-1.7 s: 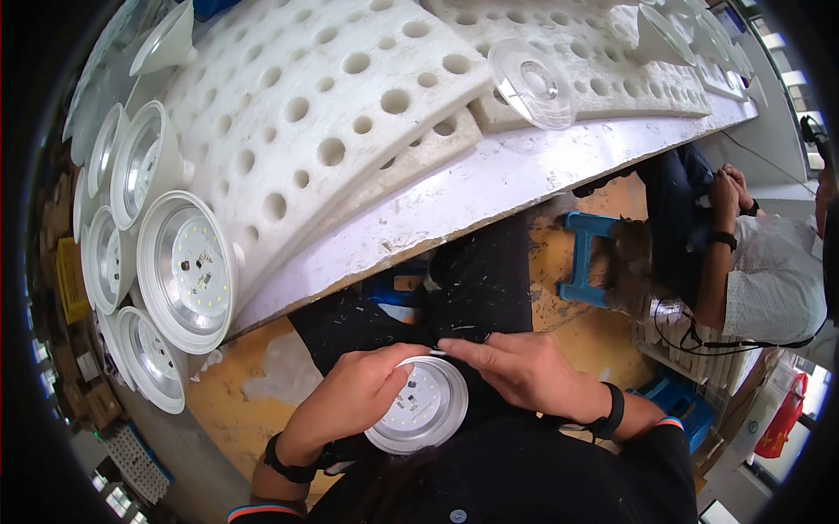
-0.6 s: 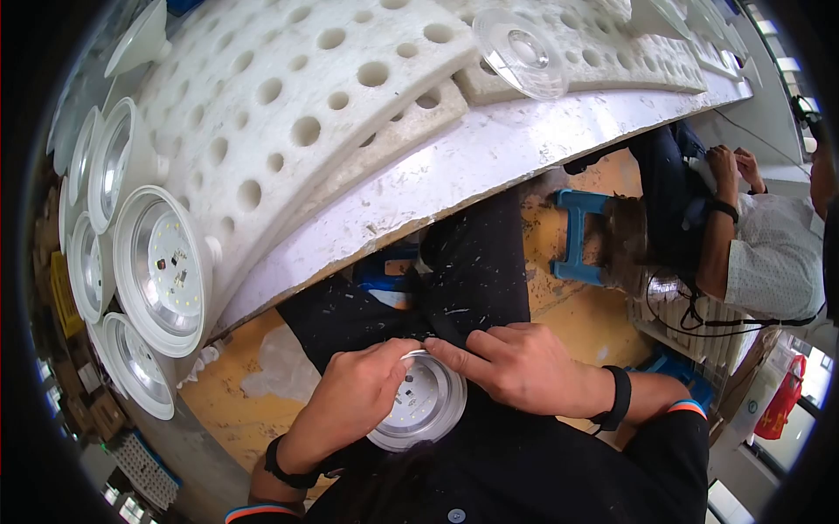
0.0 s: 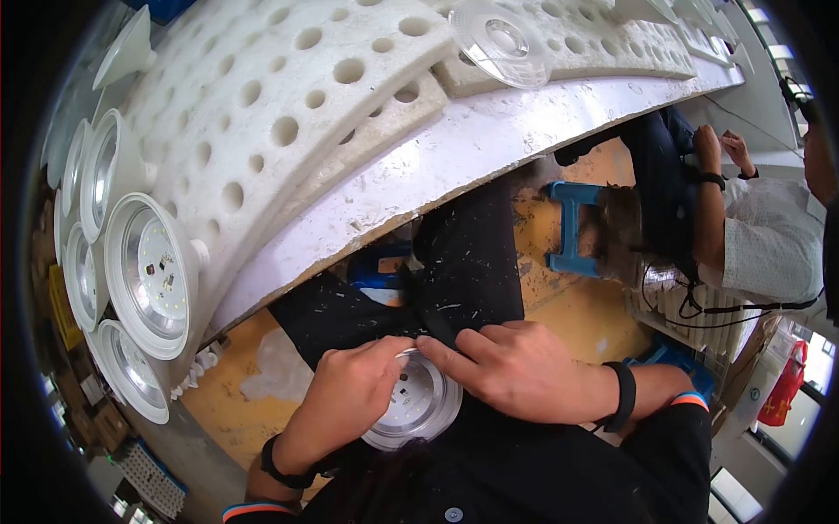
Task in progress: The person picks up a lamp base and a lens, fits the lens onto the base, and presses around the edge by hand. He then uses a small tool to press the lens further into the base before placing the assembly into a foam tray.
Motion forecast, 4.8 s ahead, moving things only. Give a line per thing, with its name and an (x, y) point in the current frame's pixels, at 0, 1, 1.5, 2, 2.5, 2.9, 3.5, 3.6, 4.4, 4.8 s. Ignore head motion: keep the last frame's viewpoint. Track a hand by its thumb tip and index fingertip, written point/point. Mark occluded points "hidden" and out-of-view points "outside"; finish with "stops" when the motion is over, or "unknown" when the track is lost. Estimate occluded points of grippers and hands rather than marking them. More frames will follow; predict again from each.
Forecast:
right hand: (470, 372)/(437, 340) (495, 380)/(461, 350) (482, 383)/(450, 349) (476, 376)/(452, 347) (481, 375)/(470, 352) (484, 375)/(462, 350) (460, 345)/(442, 323) (470, 342)/(450, 317) (481, 369)/(436, 338) (483, 379)/(448, 345)

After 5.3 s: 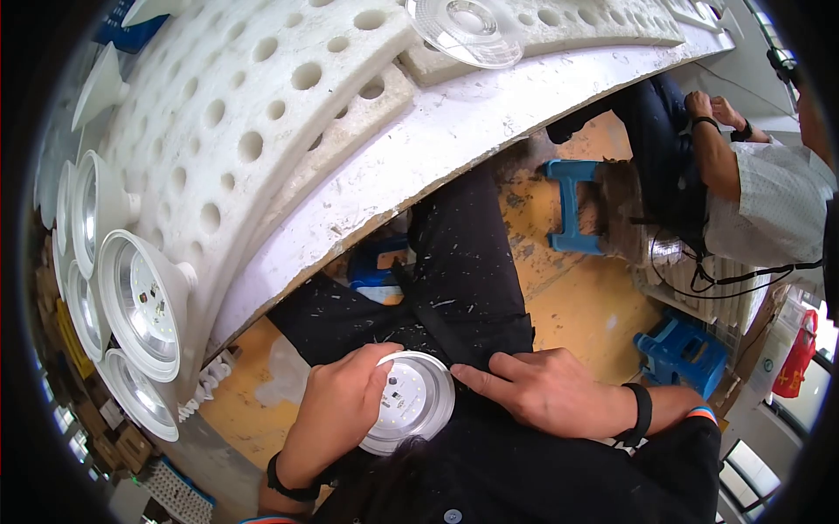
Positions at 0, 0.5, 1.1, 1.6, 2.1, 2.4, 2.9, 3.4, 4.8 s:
white round LED lamp base with lens: (406, 402) (408, 408) (414, 411) (418, 403) (423, 402) stops
small thin metal tool: hidden hidden hidden hidden hidden hidden (434, 345) (461, 324) hidden
left hand: (385, 364)/(394, 348) (384, 373)/(391, 356) (398, 378)/(406, 354) (400, 369)/(413, 348) (411, 368)/(420, 347) (413, 369)/(420, 320) (412, 369)/(402, 295) (409, 368)/(415, 346) (410, 363)/(418, 345)
right hand: (503, 396)/(466, 365) (481, 385)/(436, 358) (473, 388)/(425, 363) (488, 378)/(444, 351) (481, 374)/(436, 350) (482, 377)/(439, 350) (437, 366)/(421, 345) (470, 340)/(454, 323) (484, 376)/(445, 354)

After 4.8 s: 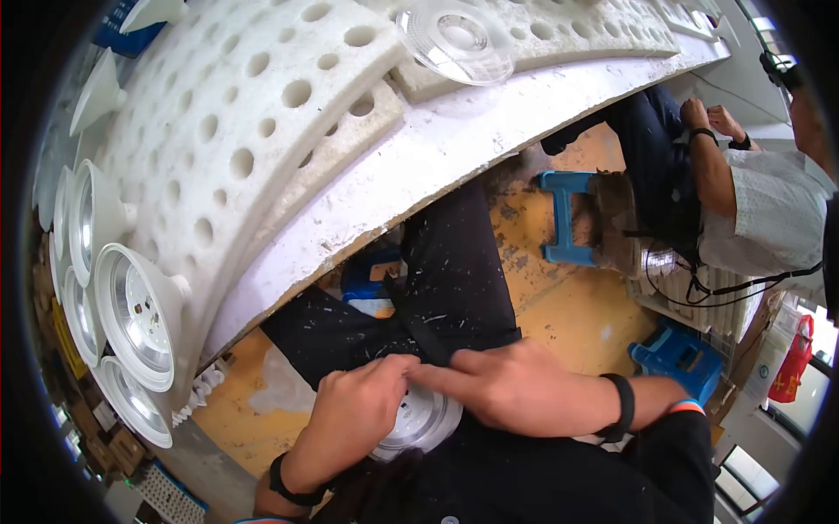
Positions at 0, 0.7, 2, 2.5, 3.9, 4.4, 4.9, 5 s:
white round LED lamp base with lens: (413, 411) (403, 404) (413, 399) (411, 400) (408, 395) (411, 396) stops
small thin metal tool: hidden (436, 322) hidden hidden (442, 344) hidden hidden hidden
left hand: (399, 377)/(407, 361) (415, 377)/(395, 312) (406, 365)/(419, 343) (413, 364)/(424, 347) (398, 336)/(400, 338) (391, 362)/(409, 337) (392, 364)/(410, 340) (396, 368)/(414, 343)
right hand: (471, 392)/(433, 370) (430, 351)/(416, 333) (474, 371)/(421, 342) (464, 378)/(422, 354) (434, 360)/(428, 348) (468, 366)/(436, 335) (461, 368)/(428, 339) (457, 373)/(417, 347)

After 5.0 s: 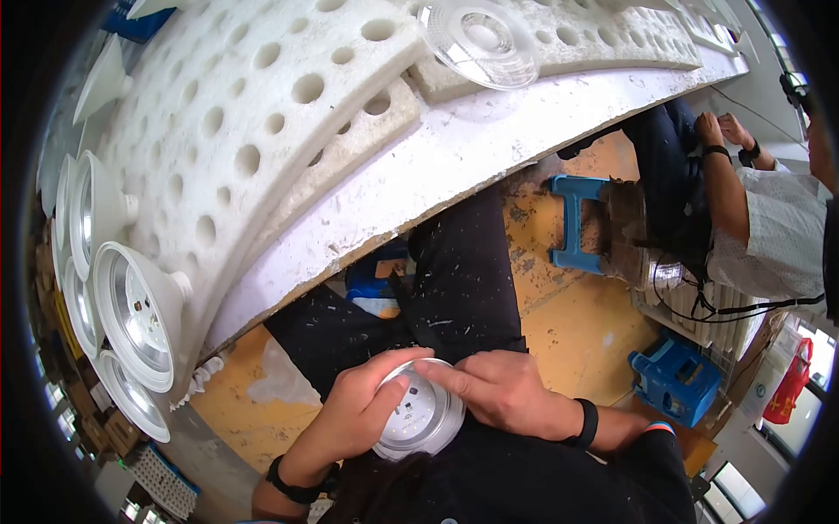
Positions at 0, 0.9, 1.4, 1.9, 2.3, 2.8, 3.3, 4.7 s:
left hand: (400, 376)/(419, 351) (407, 390)/(419, 367) (408, 390)/(424, 366) (404, 386)/(421, 363) (405, 387)/(420, 360) (416, 389)/(417, 325) (417, 383)/(410, 352) (387, 379)/(401, 356)
right hand: (460, 383)/(422, 357) (494, 400)/(447, 368) (476, 400)/(435, 375) (484, 391)/(466, 377) (484, 390)/(462, 377) (469, 384)/(451, 371) (427, 381)/(429, 356) (478, 389)/(436, 359)

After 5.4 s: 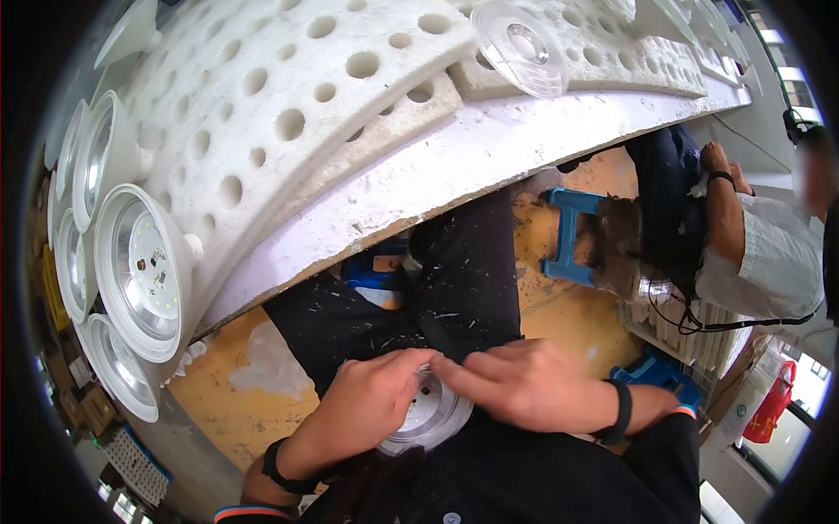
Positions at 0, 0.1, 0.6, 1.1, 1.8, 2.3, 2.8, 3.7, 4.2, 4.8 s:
white round LED lamp base with lens: (423, 407) (420, 405) (415, 406) (411, 406) (410, 390) (418, 387) (416, 388) (435, 407) (439, 406) (432, 400)
left hand: (412, 371)/(429, 351) (416, 371)/(430, 352) (413, 372)/(422, 343) (410, 378)/(420, 313) (392, 325)/(401, 333) (399, 362)/(416, 323) (394, 371)/(411, 330) (409, 390)/(429, 353) (416, 382)/(435, 353) (418, 376)/(438, 343)
right hand: (482, 384)/(437, 353) (469, 383)/(437, 362) (468, 381)/(451, 369) (432, 381)/(420, 373) (435, 356)/(426, 336) (464, 363)/(443, 324) (463, 362)/(439, 328) (504, 378)/(471, 353) (509, 390)/(483, 360) (481, 385)/(475, 371)

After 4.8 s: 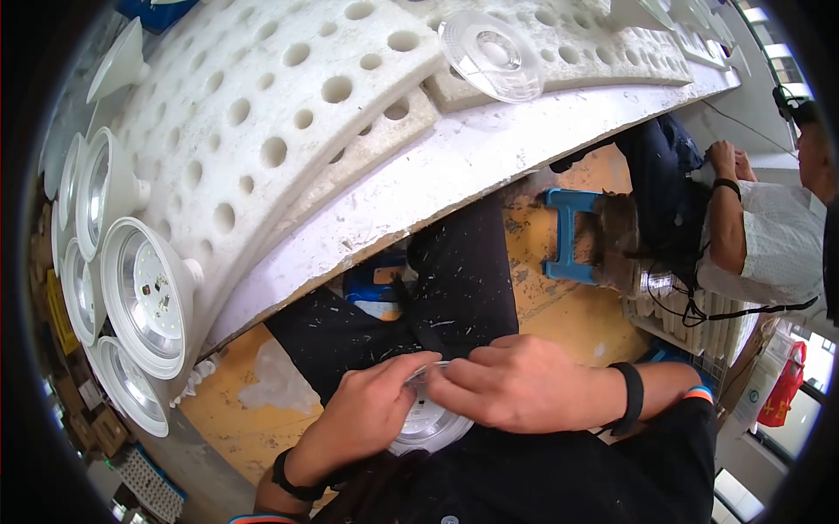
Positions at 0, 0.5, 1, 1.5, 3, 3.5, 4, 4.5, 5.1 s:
white round LED lamp base with lens: (426, 407) (420, 405) (424, 399) (420, 387) (426, 409) stops
left hand: (412, 384)/(430, 352) (413, 377)/(420, 341) (414, 359)/(419, 346) (401, 362)/(421, 332) (405, 399)/(427, 354) (403, 404)/(422, 356) (413, 404)/(430, 357) (411, 399)/(435, 358) (414, 402)/(436, 363)
right hand: (472, 391)/(465, 378) (440, 383)/(438, 369) (440, 368)/(438, 344) (464, 354)/(448, 323) (470, 386)/(432, 357) (480, 381)/(451, 359) (488, 385)/(442, 362) (488, 382)/(432, 361) (482, 381)/(429, 363)

